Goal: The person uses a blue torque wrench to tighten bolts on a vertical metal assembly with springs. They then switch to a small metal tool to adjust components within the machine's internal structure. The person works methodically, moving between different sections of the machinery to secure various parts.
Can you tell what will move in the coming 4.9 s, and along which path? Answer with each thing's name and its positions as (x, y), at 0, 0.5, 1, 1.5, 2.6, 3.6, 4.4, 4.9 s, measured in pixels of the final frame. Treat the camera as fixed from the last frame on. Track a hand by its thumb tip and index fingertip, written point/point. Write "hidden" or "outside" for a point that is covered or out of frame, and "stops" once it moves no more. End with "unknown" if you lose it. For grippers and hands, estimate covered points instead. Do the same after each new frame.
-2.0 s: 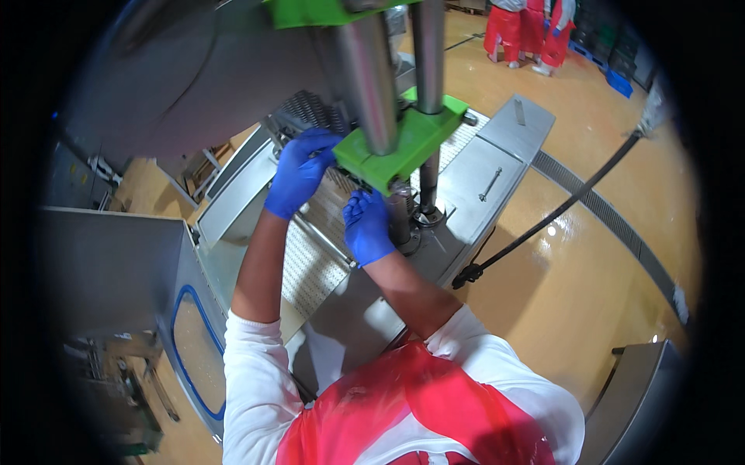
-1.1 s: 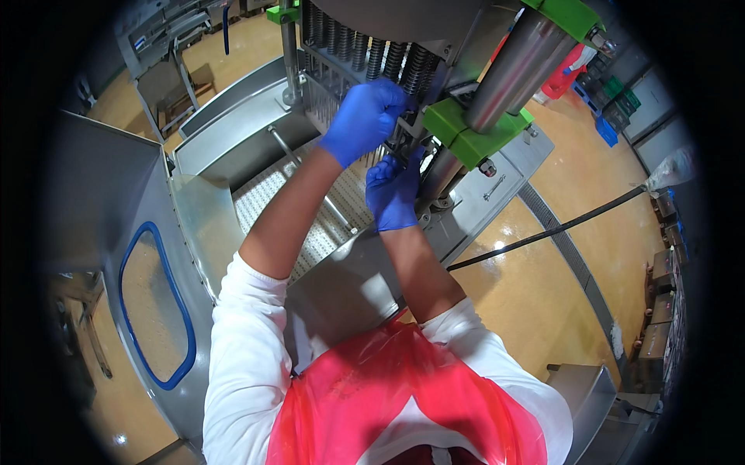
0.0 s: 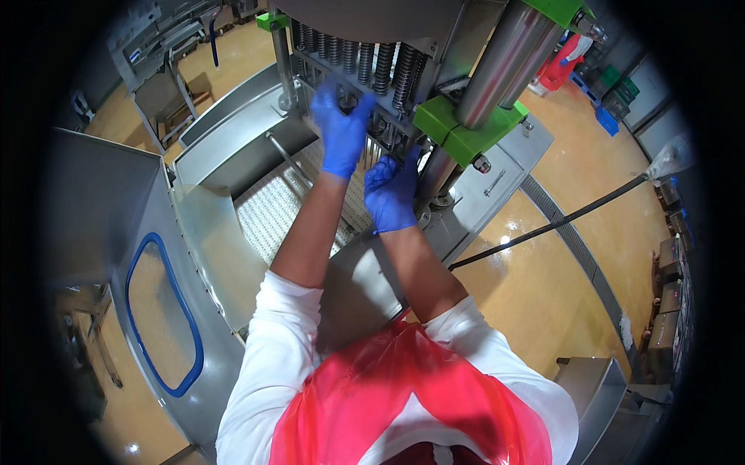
left hand: (391, 109)/(345, 74) (389, 115)/(338, 71) (398, 116)/(359, 69) (390, 126)/(384, 113) (365, 126)/(363, 121) (397, 124)/(398, 116) (403, 124)/(405, 119) (392, 119)/(392, 112)
right hand: (420, 149)/(398, 168) (417, 151)/(395, 171) (420, 148)/(392, 163) (406, 150)/(389, 150) (386, 152)/(360, 142) (417, 155)/(389, 138) (419, 146)/(392, 128) (415, 147)/(393, 155)

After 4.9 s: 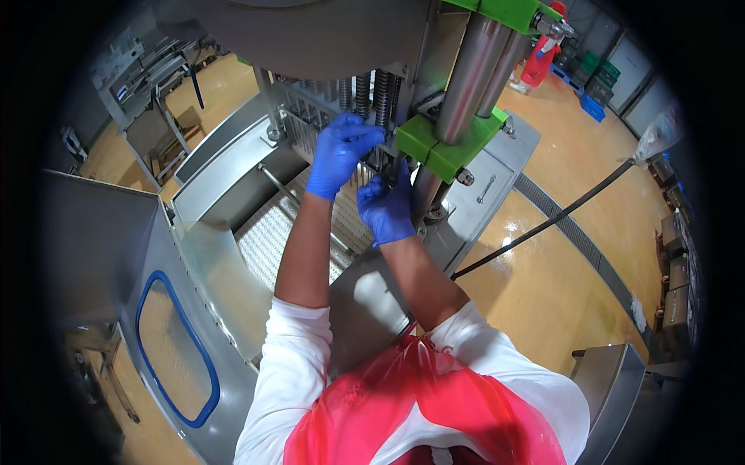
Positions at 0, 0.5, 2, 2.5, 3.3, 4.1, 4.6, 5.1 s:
right hand: (404, 162)/(385, 172) (405, 163)/(387, 179) (400, 167)/(386, 160) (412, 161)/(391, 155) (412, 165)/(389, 167) (403, 159)/(377, 152) stops

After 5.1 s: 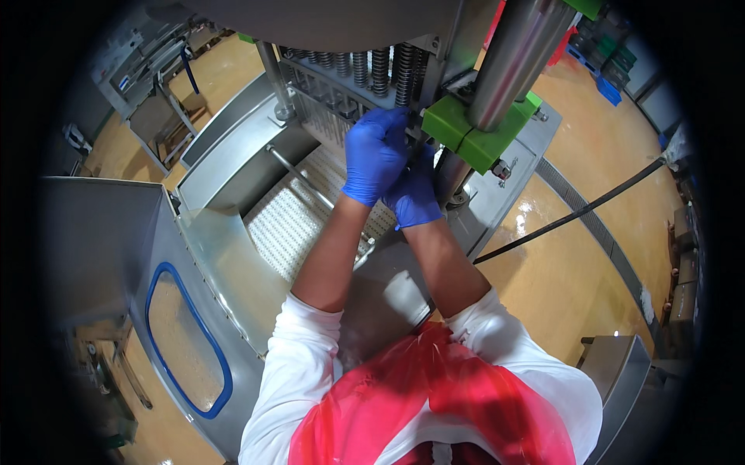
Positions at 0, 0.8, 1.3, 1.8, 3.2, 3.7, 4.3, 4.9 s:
small metal wrench: (511, 170) (511, 170) (511, 170) (497, 152) (584, 112) (546, 80) (522, 70) (506, 79)
left hand: (403, 120)/(410, 111) (364, 163)/(375, 172) (552, 234)/(552, 218) (495, 161)/(489, 162) (585, 114)/(581, 107) (543, 81)/(541, 84) (523, 70)/(522, 72) (515, 81)/(511, 86)
right hand: (428, 137)/(402, 128) (465, 302)/(461, 296) (545, 315)/(541, 320) (597, 271)/(595, 272) (585, 113)/(583, 116) (549, 79)/(547, 79) (523, 71)/(520, 72) (506, 77)/(499, 81)

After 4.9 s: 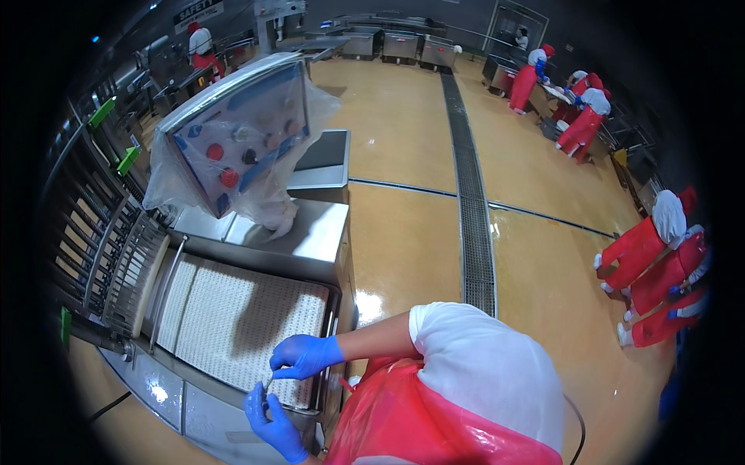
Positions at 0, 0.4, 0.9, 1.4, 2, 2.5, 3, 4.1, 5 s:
small metal wrench: (269, 381) (252, 377) (247, 338) (235, 342) (242, 327) (242, 329) (244, 322) (249, 331) (250, 326)
left hand: (263, 394)/(262, 392) (246, 389)/(254, 395) (239, 367)/(240, 369) (234, 372)/(231, 360) (232, 346)/(237, 336) (237, 351)/(238, 346) (240, 337)/(241, 332) (241, 340)/(242, 336) (245, 330)/(246, 325)
right hand: (279, 381)/(283, 373) (258, 379)/(261, 371) (251, 344)/(258, 340) (244, 337)/(253, 332) (253, 326)/(263, 323) (253, 327)/(263, 326) (253, 324)/(261, 323) (263, 336)/(262, 337) (262, 335)/(257, 334)

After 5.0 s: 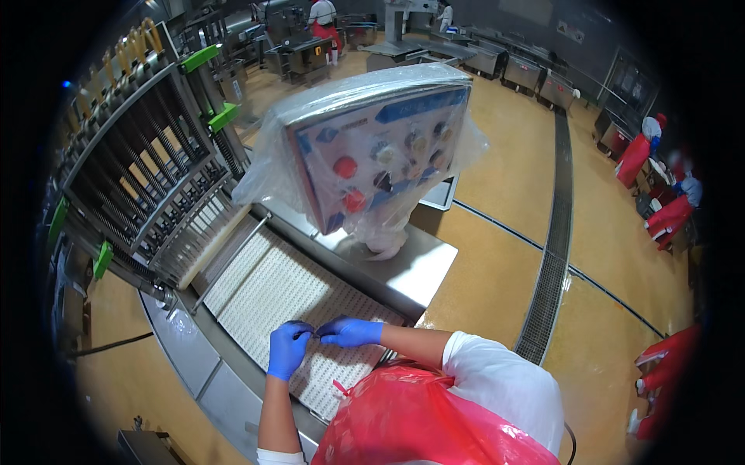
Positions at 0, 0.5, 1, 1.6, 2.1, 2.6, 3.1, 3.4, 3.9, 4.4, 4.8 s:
small metal wrench: (315, 336) (310, 348) (300, 316) (287, 331) (297, 341) (294, 333) (293, 332) (287, 338) (269, 326) (228, 264) hidden
left hand: (308, 335)/(310, 331) (301, 348)/(300, 343) (284, 340)/(285, 336) (274, 330)/(275, 327) (284, 342)/(284, 341) (270, 338)/(270, 336) (271, 337)/(270, 334) (271, 337)/(281, 332) (254, 329)/(267, 321) (210, 274)/(214, 269) (204, 217)/(206, 216)
right hand: (322, 343)/(316, 338) (316, 358)/(322, 351) (303, 326)/(307, 328) (298, 330)/(295, 327) (308, 340)/(303, 336) (307, 336)/(297, 325) (313, 328)/(307, 323) (299, 336)/(293, 333) (281, 320)/(276, 316) (241, 254)/(236, 250) (236, 207)/(236, 204)

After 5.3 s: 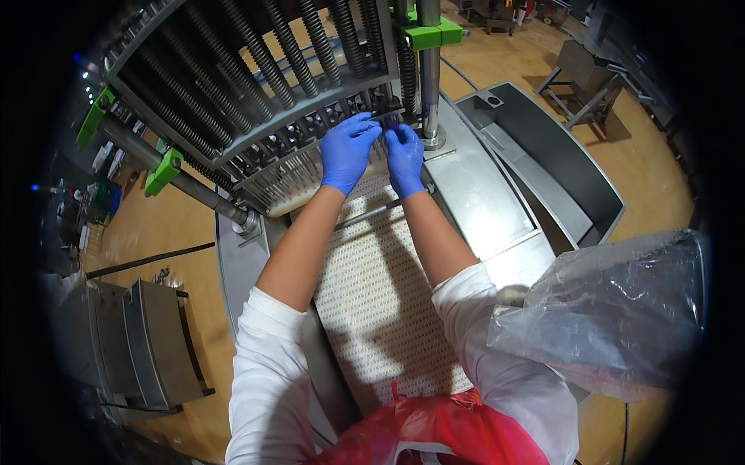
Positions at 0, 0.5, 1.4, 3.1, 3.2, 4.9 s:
left hand: (378, 129)/(377, 123) (399, 105)/(396, 103) (389, 99)/(386, 94) (376, 76)/(376, 68) (374, 76)/(375, 67) (384, 327)/(384, 326)
right hand: (388, 131)/(389, 125) (387, 123)/(390, 117) (396, 111)/(386, 114) (389, 111)/(383, 114) (389, 110)/(383, 114) (388, 104)/(389, 103)

